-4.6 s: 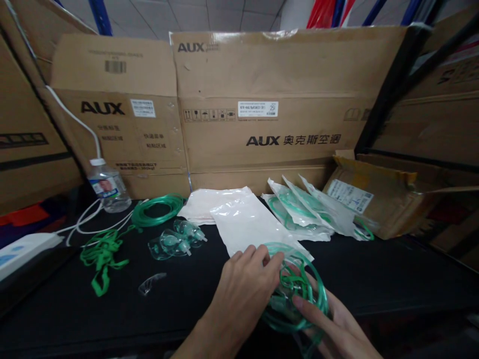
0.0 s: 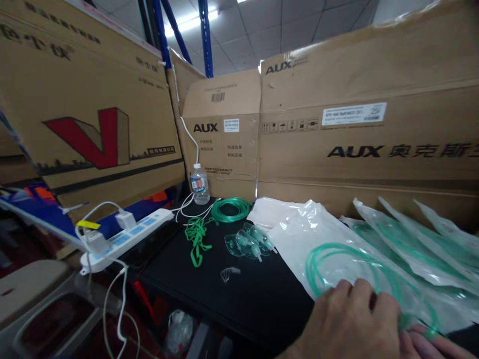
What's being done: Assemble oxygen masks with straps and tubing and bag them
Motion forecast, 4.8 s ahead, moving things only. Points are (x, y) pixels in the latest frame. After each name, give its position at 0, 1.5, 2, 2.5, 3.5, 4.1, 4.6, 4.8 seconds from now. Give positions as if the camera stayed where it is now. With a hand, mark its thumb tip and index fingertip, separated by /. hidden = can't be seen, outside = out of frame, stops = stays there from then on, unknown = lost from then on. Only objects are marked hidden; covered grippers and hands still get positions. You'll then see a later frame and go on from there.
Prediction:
white and clear packaging pouch: (348, 264) (396, 303) (466, 289) outside outside outside stops
oxygen mask with coiled green tubing: hidden (353, 273) (427, 266) outside (463, 252) outside stops
left hand: (420, 336)/(390, 316) outside unknown

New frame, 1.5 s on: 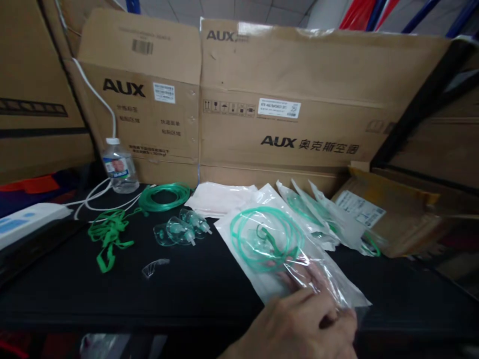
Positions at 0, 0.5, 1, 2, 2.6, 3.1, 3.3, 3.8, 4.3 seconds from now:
white and clear packaging pouch: (288, 254) (322, 234) (347, 219) (332, 219) (340, 218) stops
oxygen mask with coiled green tubing: (266, 239) (307, 224) (339, 212) (325, 212) (331, 208) stops
left hand: (352, 337)/(355, 320) outside/(379, 345) (316, 323)/(324, 314) (283, 226)/(284, 226) (254, 283)/(260, 282) (238, 282)/(231, 300) (238, 285)/(231, 302) (239, 285)/(233, 301) (196, 256)/(192, 253)

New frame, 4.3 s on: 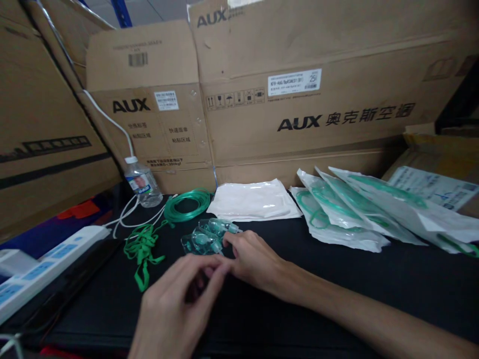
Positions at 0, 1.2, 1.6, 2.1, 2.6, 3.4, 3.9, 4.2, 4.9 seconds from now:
clear green oxygen mask: (207, 241) (223, 237) (284, 279) (282, 291) (282, 292) (282, 294) (282, 294) (285, 281) (287, 302)
small metal nose clip: (189, 281) (189, 281) (189, 281) (198, 273) (198, 274) (204, 268) (212, 273) (218, 276) (231, 282)
left hand: (226, 273)/(221, 268) (193, 255)/(191, 231) (188, 300)/(191, 275) (196, 296)/(196, 272) (196, 299)/(195, 274) (207, 277)/(209, 262) (221, 271)/(224, 272) (221, 289)/(224, 264) (220, 281)/(230, 283)
right hand: (211, 260)/(224, 253) (232, 243)/(237, 247) (296, 280)/(296, 299) (294, 292)/(296, 312) (295, 294)/(295, 311) (295, 294)/(297, 311) (294, 294)/(296, 311) (298, 283)/(298, 292) (288, 313)/(280, 275)

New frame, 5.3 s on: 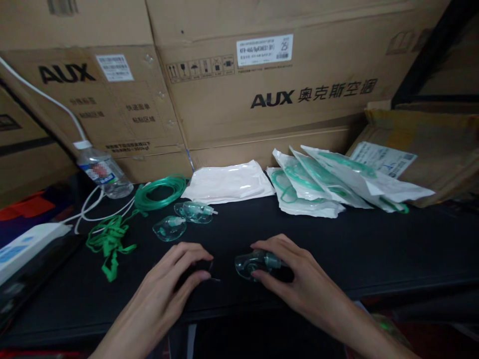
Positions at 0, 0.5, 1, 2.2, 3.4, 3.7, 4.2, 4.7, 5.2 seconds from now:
clear green oxygen mask: (256, 265) (259, 272) (258, 275) (258, 281) (262, 271) (259, 274) (257, 271) (252, 266) (249, 268)
small metal nose clip: (212, 271) (230, 271) (236, 271) (234, 281) (242, 276) (241, 280) (236, 275) (233, 268) (234, 265)
left hand: (205, 272)/(212, 262) (218, 271)/(225, 275) (233, 281)/(240, 265) (236, 287)/(237, 271) (238, 283)/(246, 269) (247, 295)/(247, 267) (236, 283)/(241, 270) (233, 275)/(235, 269) (232, 274)/(234, 278)
right hand: (256, 274)/(249, 251) (258, 282)/(255, 274) (255, 288)/(250, 276) (254, 297)/(250, 283) (259, 287)/(247, 280) (256, 288)/(246, 279) (249, 285)/(242, 260) (245, 282)/(242, 249) (246, 280)/(240, 258)

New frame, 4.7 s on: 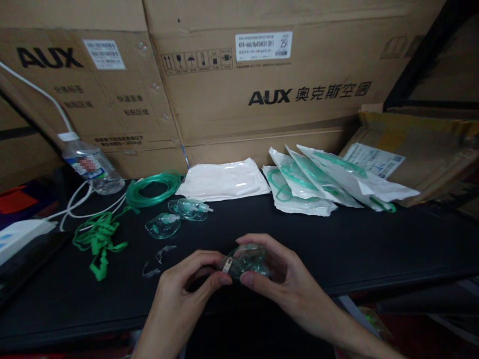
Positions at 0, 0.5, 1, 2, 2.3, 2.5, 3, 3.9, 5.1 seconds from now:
clear green oxygen mask: (247, 263) (244, 265) (235, 248) (236, 253) (236, 253) (235, 255) (239, 263) (248, 250) (232, 248)
small metal nose clip: (228, 265) (229, 263) (231, 237) (232, 246) (233, 247) (231, 250) (234, 255) (231, 254) (222, 255)
left hand: (228, 272)/(229, 266) (227, 272)/(229, 276) (225, 237)/(227, 230) (227, 252)/(233, 244) (227, 256)/(233, 246) (226, 256)/(232, 246) (226, 255)/(230, 235) (227, 254)/(236, 253) (227, 260)/(235, 249)
right hand: (239, 279)/(237, 246) (241, 278)/(235, 256) (235, 247)/(229, 242) (236, 255)/(231, 244) (236, 256)/(227, 247) (237, 257)/(225, 251) (241, 258)/(230, 260) (251, 256)/(243, 250) (243, 272)/(238, 235)

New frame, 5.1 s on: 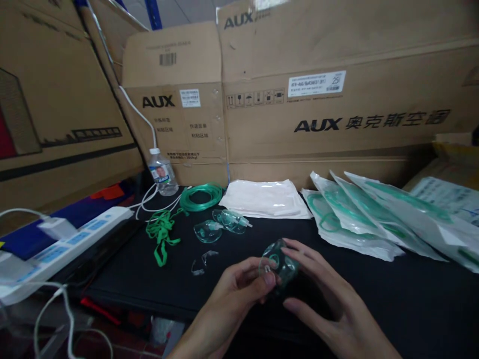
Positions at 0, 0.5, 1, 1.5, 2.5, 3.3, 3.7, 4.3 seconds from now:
clear green oxygen mask: (278, 266) (282, 281) (289, 273) (289, 274) (340, 260) (334, 263) (326, 264) (314, 276)
small metal nose clip: (268, 270) (274, 284) (280, 271) (281, 271) hidden hidden hidden (305, 258)
green elastic strap: hidden hidden (157, 232) (161, 227) (289, 251) (271, 260) (273, 255) (280, 255)
left hand: (278, 276)/(281, 268) (272, 277)/(279, 284) (149, 223)/(141, 231) (154, 202)/(146, 209) (283, 225)/(276, 228) (288, 298)/(289, 297) (299, 281)/(304, 282) (295, 280)/(302, 288)
right hand: (287, 295)/(283, 254) (283, 294)/(281, 267) (288, 277)/(286, 263) (291, 276)/(290, 265) (356, 255)/(330, 257) (345, 260)/(328, 258) (330, 265)/(314, 255) (311, 286)/(305, 263)

